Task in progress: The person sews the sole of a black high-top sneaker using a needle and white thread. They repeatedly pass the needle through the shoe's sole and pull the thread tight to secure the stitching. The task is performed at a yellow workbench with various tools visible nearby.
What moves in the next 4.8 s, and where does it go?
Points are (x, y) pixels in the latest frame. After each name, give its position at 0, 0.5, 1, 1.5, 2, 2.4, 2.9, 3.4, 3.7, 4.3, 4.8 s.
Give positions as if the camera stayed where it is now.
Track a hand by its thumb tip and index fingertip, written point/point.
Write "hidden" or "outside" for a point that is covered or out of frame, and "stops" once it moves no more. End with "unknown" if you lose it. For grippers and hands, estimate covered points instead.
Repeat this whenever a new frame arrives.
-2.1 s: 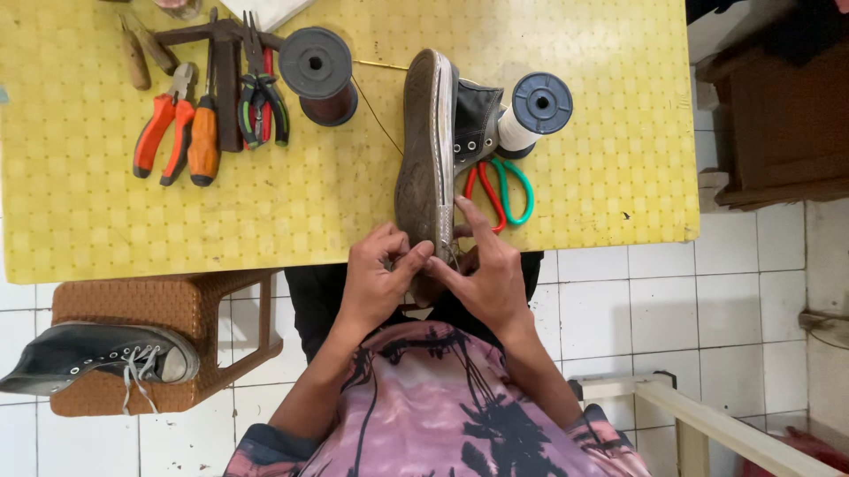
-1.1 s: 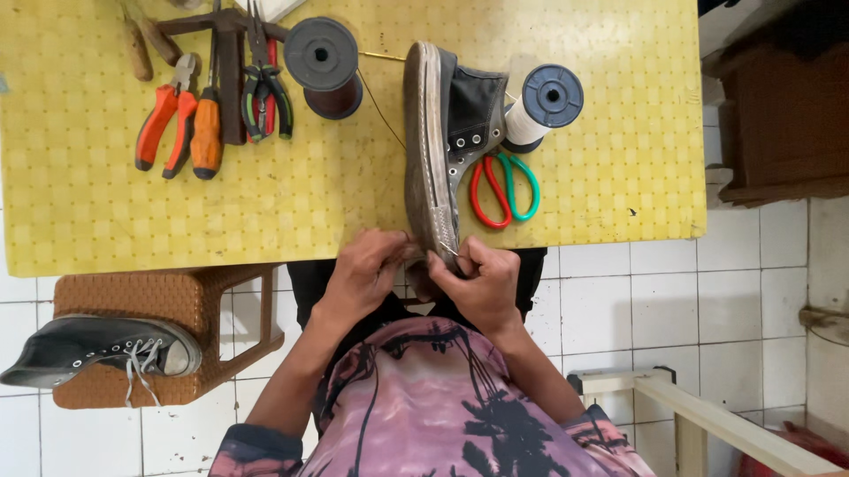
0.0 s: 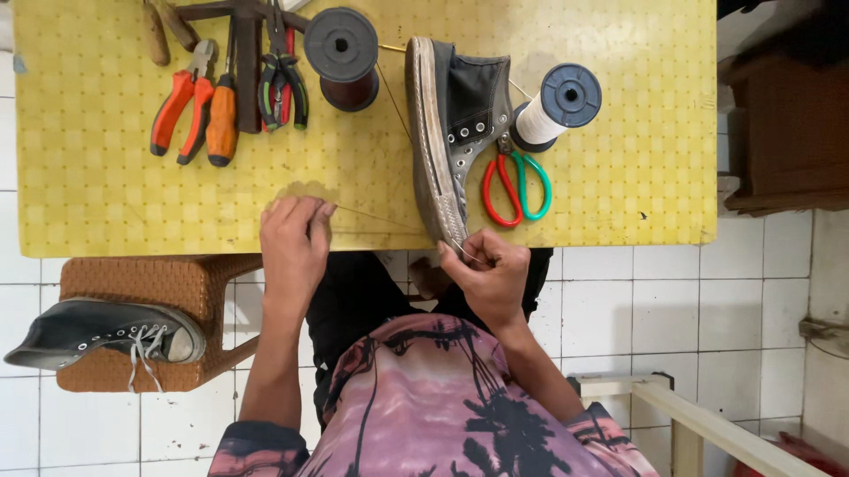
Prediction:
wooden-handled sewing awl: (478, 262) (486, 276) hidden hidden hidden hidden hidden (464, 259) (488, 250) (534, 231) (476, 267)
white thread: (462, 248) (462, 259) (463, 250) hidden hidden hidden hidden (449, 244) (458, 241) (482, 232) (436, 233)
dark brown thread: (374, 220) (397, 109) (396, 107) (396, 107) (401, 109) (401, 106) (400, 106) (385, 228) (352, 215) stops
left hand: (328, 202)/(328, 220) (425, 199)/(428, 200) (452, 199)/(419, 215) (456, 196)/(426, 212) (435, 236)/(435, 230) (442, 241)/(435, 235) (439, 239)/(427, 248) (346, 209)/(365, 244) (348, 220)/(294, 200) (429, 244)/(407, 224) (436, 251)/(412, 232)
right hand: (440, 247)/(463, 263) (451, 272)/(464, 282) (440, 262)/(466, 251) (434, 249)/(469, 274) (436, 251)/(470, 271) (435, 250)/(472, 272) (435, 251)/(470, 269) (428, 260)/(455, 264) (457, 246)/(456, 257) (526, 227)/(521, 199) (445, 257)/(436, 245)

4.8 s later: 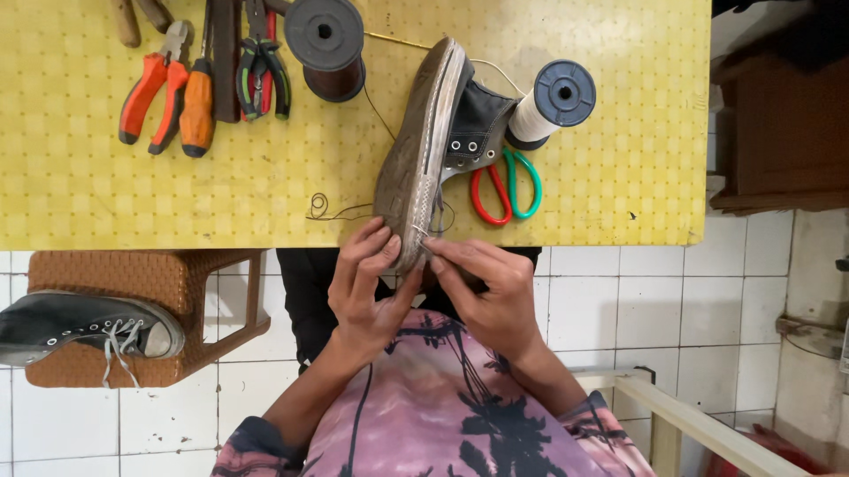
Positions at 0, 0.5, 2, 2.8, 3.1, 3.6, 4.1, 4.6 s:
black high-top sneaker: (431, 148) (427, 150) (443, 153) (442, 145) (443, 141) stops
wooden-handled sewing awl: (464, 269) (470, 268) (492, 263) (484, 249) (480, 251) (461, 252) hidden hidden
dark brown thread: (334, 212) (334, 212) (334, 212) (334, 212) (334, 212) (379, 123) (381, 221) (382, 220)
left hand: (423, 251)/(398, 232) (420, 251)/(409, 239) (440, 265)/(451, 253) (446, 256)/(444, 238) (425, 227)/(426, 220) (421, 242)/(424, 244) (437, 255)/(440, 250) (454, 264)/(463, 231)
right hand: (432, 259)/(423, 246) (444, 251)/(431, 246) (464, 254)/(451, 231) (458, 243)/(471, 216) (458, 247)/(461, 244) (465, 251)/(472, 254) (469, 245)/(466, 250) (477, 248)/(467, 251)

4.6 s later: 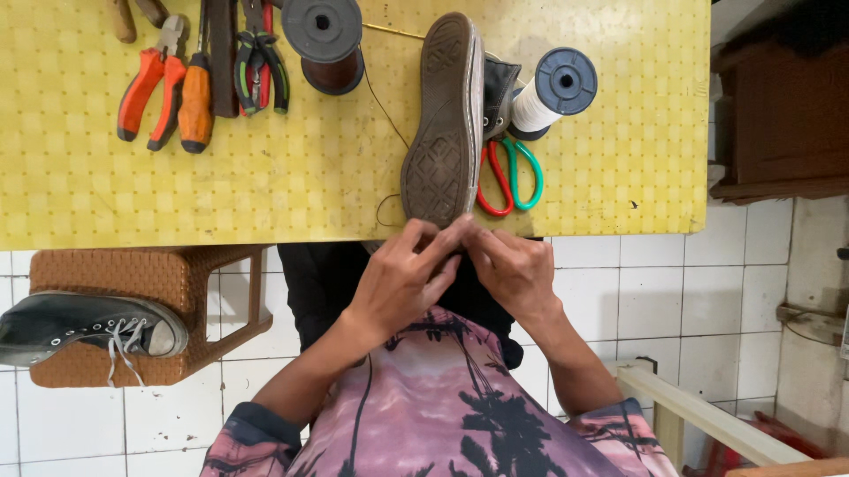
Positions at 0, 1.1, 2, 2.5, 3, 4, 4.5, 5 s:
wooden-handled sewing awl: hidden (487, 268) (490, 249) (486, 258) (569, 234) hidden hidden hidden
white thread: hidden hidden hidden (462, 233) (503, 227) (458, 240) (457, 244) (474, 232)
dark brown thread: (385, 209) (389, 209) (396, 213) (396, 214) (386, 213) (386, 206) (392, 211) (464, 204)
left hand: (457, 253)/(466, 220) (437, 242)/(444, 225) (427, 236)/(443, 220) (437, 249)/(443, 227) (420, 238)/(430, 221) (354, 226)/(374, 212) (361, 252)/(347, 267) (451, 204)/(417, 219)
right hand: (480, 238)/(469, 240) (499, 255)/(491, 260) (477, 267)/(474, 262) (469, 238)/(467, 236) (559, 227)/(564, 225) (433, 247)/(451, 205) (432, 257)/(458, 207) (439, 259)/(462, 223)

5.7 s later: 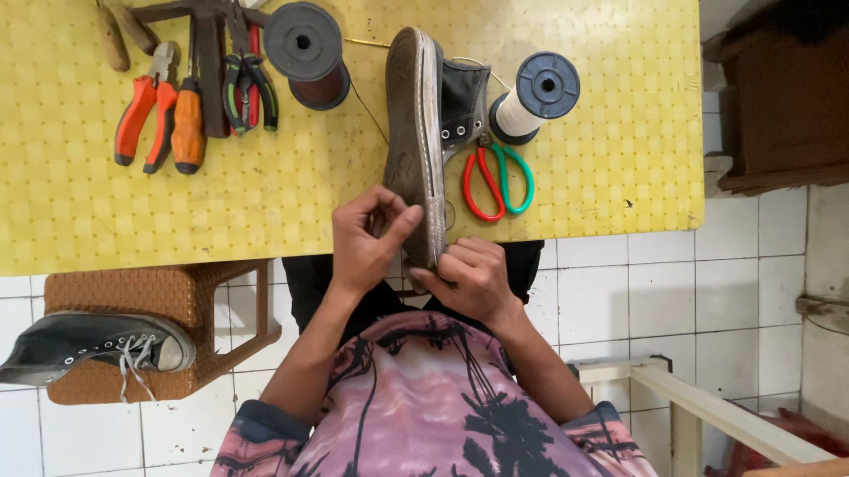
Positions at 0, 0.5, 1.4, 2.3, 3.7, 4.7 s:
black high-top sneaker: (426, 143) (423, 141) (416, 142) (419, 144) (411, 166) (419, 174)
white thread: hidden hidden (445, 260) (454, 243) hidden hidden
dark brown thread: (450, 215) (387, 219) (378, 226) (374, 230) (365, 249) (375, 261)
left hand: (420, 210)/(409, 218) (413, 249)/(416, 242) (410, 263)/(422, 261) (379, 245)/(360, 245) (385, 250)/(377, 231) (389, 254)/(383, 240)
right hand: (411, 268)/(455, 284) (412, 262)/(460, 284) (416, 254)/(463, 281) (425, 272)/(453, 213) (419, 259)/(438, 240) (425, 266)/(438, 261)

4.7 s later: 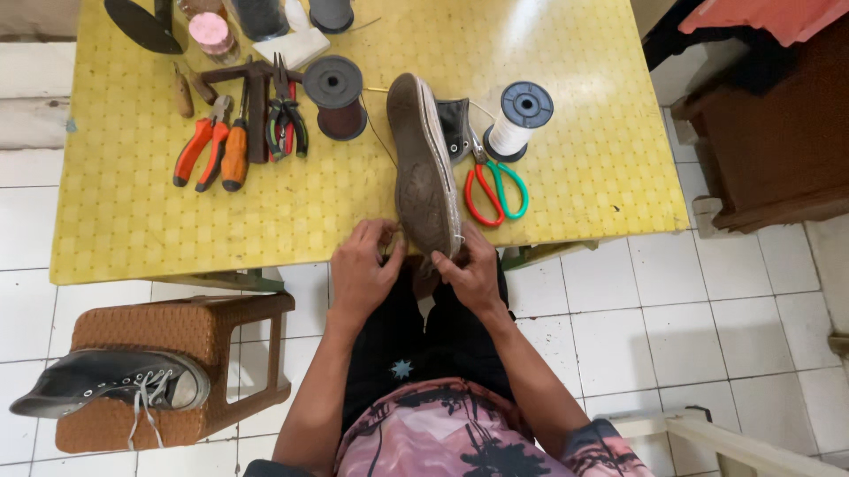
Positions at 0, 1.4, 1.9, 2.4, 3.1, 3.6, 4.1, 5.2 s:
black high-top sneaker: (426, 164) (425, 335) (400, 302) (399, 297) (415, 308) (411, 312) (411, 310) (412, 304)
wooden-handled sewing awl: hidden hidden hidden hidden (444, 321) (454, 343) (452, 341) (458, 333)
white thread: hidden (441, 340) (404, 317) (397, 320) (429, 325) (439, 317) stops
dark brown thread: (389, 244) (406, 223) stops
left hand: (401, 241)/(395, 229) (429, 402)/(414, 358) (403, 353)/(380, 324) (394, 337)/(373, 320) (431, 360)/(414, 343) (428, 368)/(412, 353) (427, 367)/(414, 351) (432, 346)/(424, 336)
right hand: (434, 248)/(446, 244) (432, 390)/(435, 358) (407, 343)/(395, 332) (403, 344)/(396, 324) (451, 336)/(437, 322) (434, 343)/(423, 339) (436, 337)/(423, 336) (441, 336)/(423, 329)

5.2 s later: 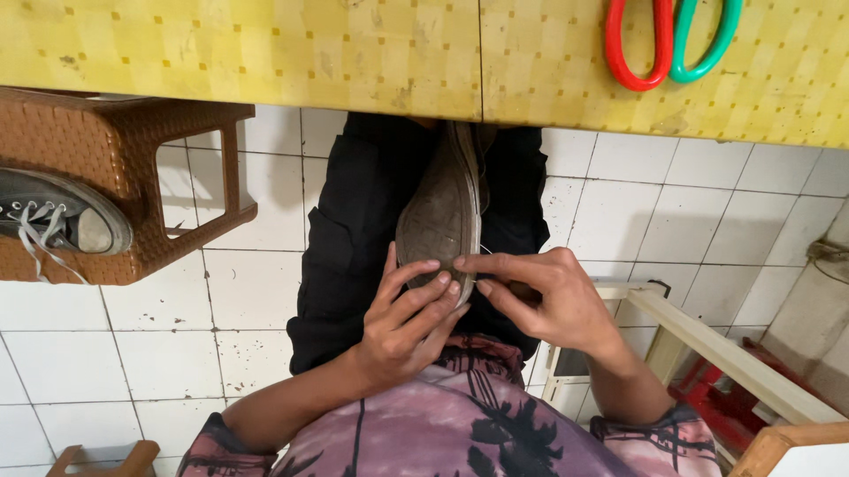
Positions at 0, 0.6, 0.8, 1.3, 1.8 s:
black high-top sneaker: (442, 215) (441, 216) (441, 217) (441, 224) (450, 230)
wooden-handled sewing awl: (515, 286) (511, 281) (508, 278) (514, 285) (485, 280)
left hand: (464, 288)/(456, 277) (469, 295)/(466, 286) (473, 297)/(466, 286) (448, 284)/(445, 283) (433, 303)/(441, 306)
right hand: (484, 282)/(456, 265) (473, 273)/(459, 260) (470, 272)/(459, 255) (477, 284)/(472, 281) (509, 288)/(499, 293)

